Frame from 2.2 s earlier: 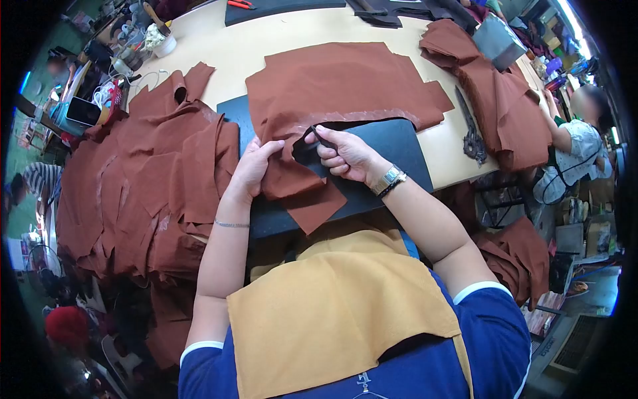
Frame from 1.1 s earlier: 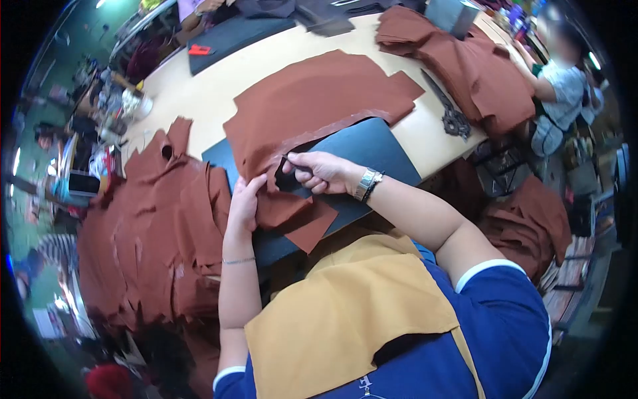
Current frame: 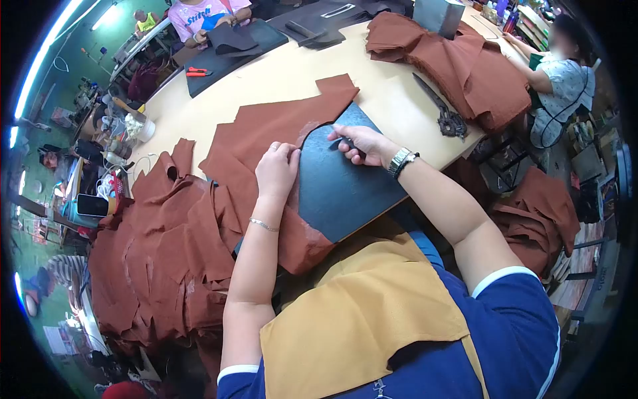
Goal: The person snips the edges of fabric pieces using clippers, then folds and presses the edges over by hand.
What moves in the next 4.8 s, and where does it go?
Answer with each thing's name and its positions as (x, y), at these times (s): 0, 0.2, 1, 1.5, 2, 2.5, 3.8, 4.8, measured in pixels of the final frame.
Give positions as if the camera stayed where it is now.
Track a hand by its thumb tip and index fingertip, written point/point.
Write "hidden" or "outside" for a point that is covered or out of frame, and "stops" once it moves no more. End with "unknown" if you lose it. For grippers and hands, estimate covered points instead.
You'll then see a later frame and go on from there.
rust-brown U-shaped fabric piece: (261, 140) (257, 138) (255, 139) (255, 139) (259, 145) (290, 158) (314, 204) (320, 199)
small black thread clippers: (346, 141) (326, 143) (321, 140) (319, 139) (399, 103) (417, 110) stops
left hand: (298, 151)/(293, 152) (294, 150)/(292, 150) (294, 150)/(291, 150) (294, 151)/(292, 150) (282, 199)/(283, 174) (314, 110)/(274, 97) (369, 160)/(356, 144) (334, 151)/(343, 150)
right hand: (336, 125)/(331, 140) (318, 132)/(315, 147) (314, 128)/(309, 142) (312, 129)/(309, 143) (394, 105)/(398, 108) (348, 172)/(354, 143) (402, 80)/(395, 73) (373, 146)/(364, 144)

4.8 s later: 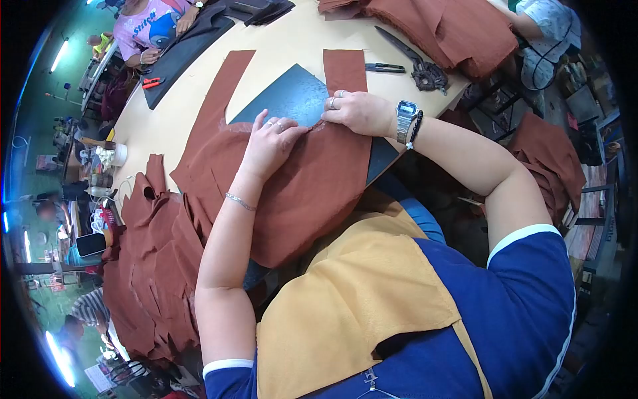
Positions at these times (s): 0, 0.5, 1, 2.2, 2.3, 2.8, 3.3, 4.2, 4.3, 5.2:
rust-brown U-shaped fabric piece: (289, 190) (289, 190) (284, 190) (282, 197) (288, 196) (292, 201) (294, 194) (287, 200) (287, 200) (307, 177)
left hand: (294, 134)/(304, 131) (287, 138)/(295, 132) (268, 135)/(276, 131) (299, 189)/(267, 163) (293, 178)/(286, 157) (297, 131)/(293, 131) (290, 140)/(291, 134) (272, 147)/(275, 140) (271, 147)/(275, 140) (299, 221)/(295, 176)
right hand: (337, 119)/(327, 119) (325, 134)/(318, 128) (325, 134)/(309, 125) (308, 159)/(304, 147) (311, 164)/(307, 151) (313, 169)/(307, 155) (321, 141)/(312, 121) (302, 157)/(291, 134) (301, 160)/(294, 135) (311, 58)/(302, 50)

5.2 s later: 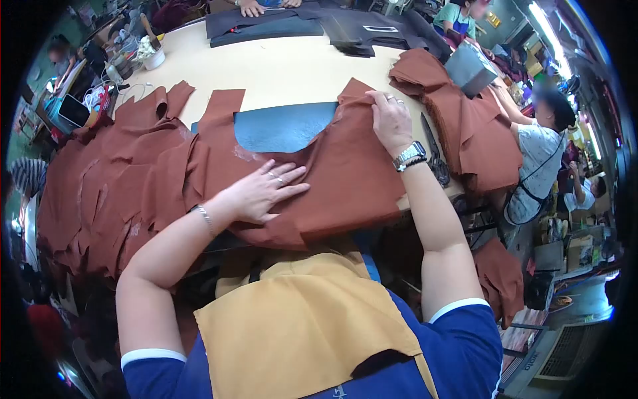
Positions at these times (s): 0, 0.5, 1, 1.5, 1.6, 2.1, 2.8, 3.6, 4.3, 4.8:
rust-brown U-shaped fabric piece: (314, 190) (327, 198) (310, 200) (301, 206) (298, 205) (294, 209) (291, 209) (275, 213) (276, 219) (115, 290)
left hand: (284, 221)/(305, 183) (313, 165)/(310, 139) (283, 171)/(286, 166) (284, 170)/(285, 165) (285, 172)/(286, 167) (261, 184)/(263, 180) (253, 186)/(257, 183) (231, 183)/(236, 183) (252, 234)/(233, 220) (76, 299)/(78, 284)
right hand: (375, 106)/(373, 96) (338, 150)/(333, 132) (322, 164)/(318, 139) (301, 182)/(300, 155) (300, 181)/(299, 155) (295, 192)/(293, 162) (279, 208)/(276, 173) (265, 219)/(255, 180) (271, 212)/(268, 171) (300, 147)/(300, 126)

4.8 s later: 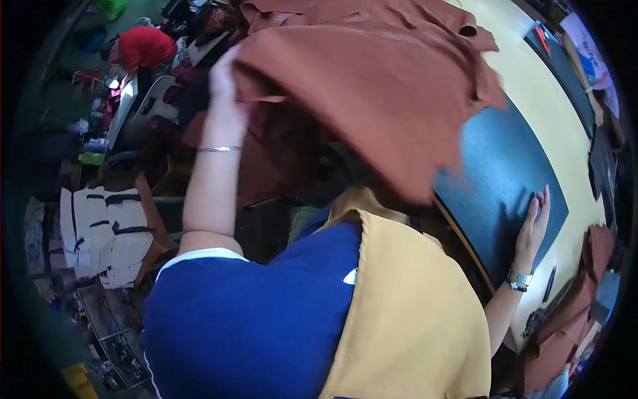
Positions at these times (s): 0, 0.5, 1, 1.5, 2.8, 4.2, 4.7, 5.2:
rust-brown U-shaped fabric piece: (364, 95) (243, 144) (244, 146) (294, 124) stops
small black thread clippers: (549, 284) (549, 284) (549, 284) (549, 284) (549, 284) hidden hidden (555, 213)
rust-brown U-shaped fabric piece: hidden hidden hidden hidden (539, 94) (556, 179) (556, 188) (562, 190)
left hand: (234, 47)/(253, 41) (174, 75)/(169, 77) (296, 148)/(279, 134) (292, 109)/(267, 117) (520, 183)/(530, 182) (528, 177)/(518, 164) (514, 118)/(514, 121) (517, 148)/(521, 141)
right hand: (535, 199)/(546, 187) (527, 201)/(535, 190) (526, 202)/(532, 191) (527, 202)/(532, 193) (514, 203)/(553, 194) (548, 287)/(554, 286) (564, 287)/(554, 289) (554, 216)/(558, 213)

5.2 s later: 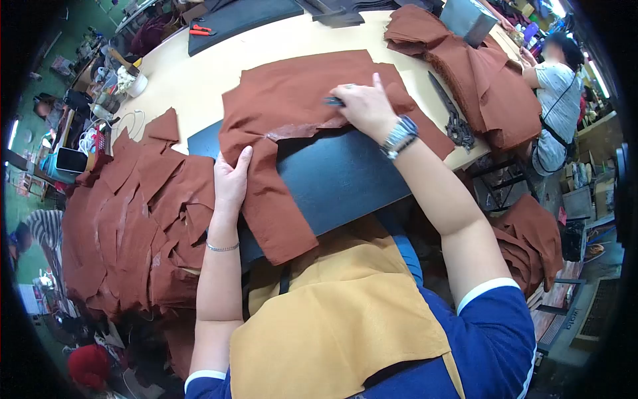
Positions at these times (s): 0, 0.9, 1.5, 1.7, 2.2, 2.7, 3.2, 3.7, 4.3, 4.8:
small black thread clippers: (336, 102) (314, 113) (363, 100) (370, 97) (395, 140) (394, 133) (411, 126) (351, 93) (340, 109) (353, 120)
rust-brown U-shaped fabric piece: (309, 92) (292, 80) (295, 83) (291, 82) (310, 95) (304, 79) (305, 86) (301, 86) (307, 75) (294, 78)
left hand: (247, 148)/(245, 137) (290, 121)/(280, 102) (235, 149)/(202, 141) (237, 141)/(215, 140) (228, 124)/(208, 116) (322, 108)/(321, 96) (334, 142)/(331, 111) (345, 146)/(332, 112) (338, 138)/(322, 109) (308, 131)/(287, 92)
right hand: (339, 105)/(338, 97) (324, 115)/(312, 108) (368, 104)/(365, 83) (373, 100)/(369, 90) (398, 130)/(390, 126) (401, 123)/(389, 120) (405, 128)/(407, 116) (345, 99)/(351, 91) (341, 110)/(332, 101) (358, 120)/(345, 110)

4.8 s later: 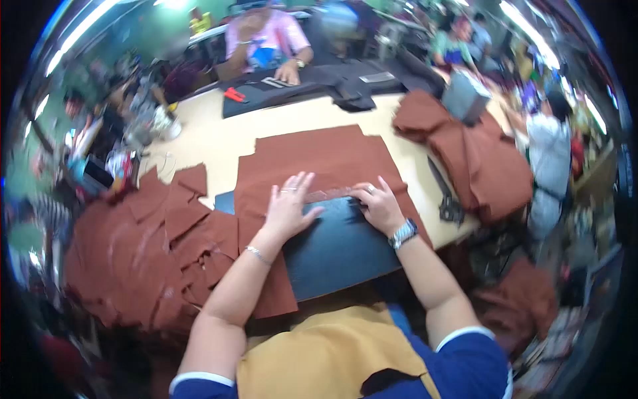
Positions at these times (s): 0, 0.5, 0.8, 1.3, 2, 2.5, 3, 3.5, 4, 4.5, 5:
small black thread clippers: (359, 202) (350, 210) (305, 245) (312, 213) (319, 232) (314, 214) (316, 219) (326, 211) (286, 194) (366, 215) (344, 206)
rust-brown U-shaped fabric piece: (314, 162) (306, 167) (302, 168) (300, 174) (308, 168) (311, 165) (310, 168) (329, 168) (294, 178) (290, 183) (285, 182)
left hand: (321, 209)/(307, 173) (274, 218)/(257, 209) (256, 216)/(245, 215) (250, 218)/(269, 219) (276, 216)/(281, 217) (277, 219)/(281, 225) (274, 219)/(279, 220) (280, 233)/(280, 219) (254, 229)/(255, 208) (313, 214)/(307, 207) (305, 208)/(303, 208)
right hand: (363, 202)/(353, 193) (347, 210)/(342, 199) (302, 249)/(304, 236) (288, 216)/(295, 201) (309, 212)/(301, 222) (311, 202)/(301, 215) (312, 205)/(304, 218) (311, 215)/(313, 208) (281, 201)/(284, 192) (363, 197)/(349, 208) (338, 189)/(326, 200)

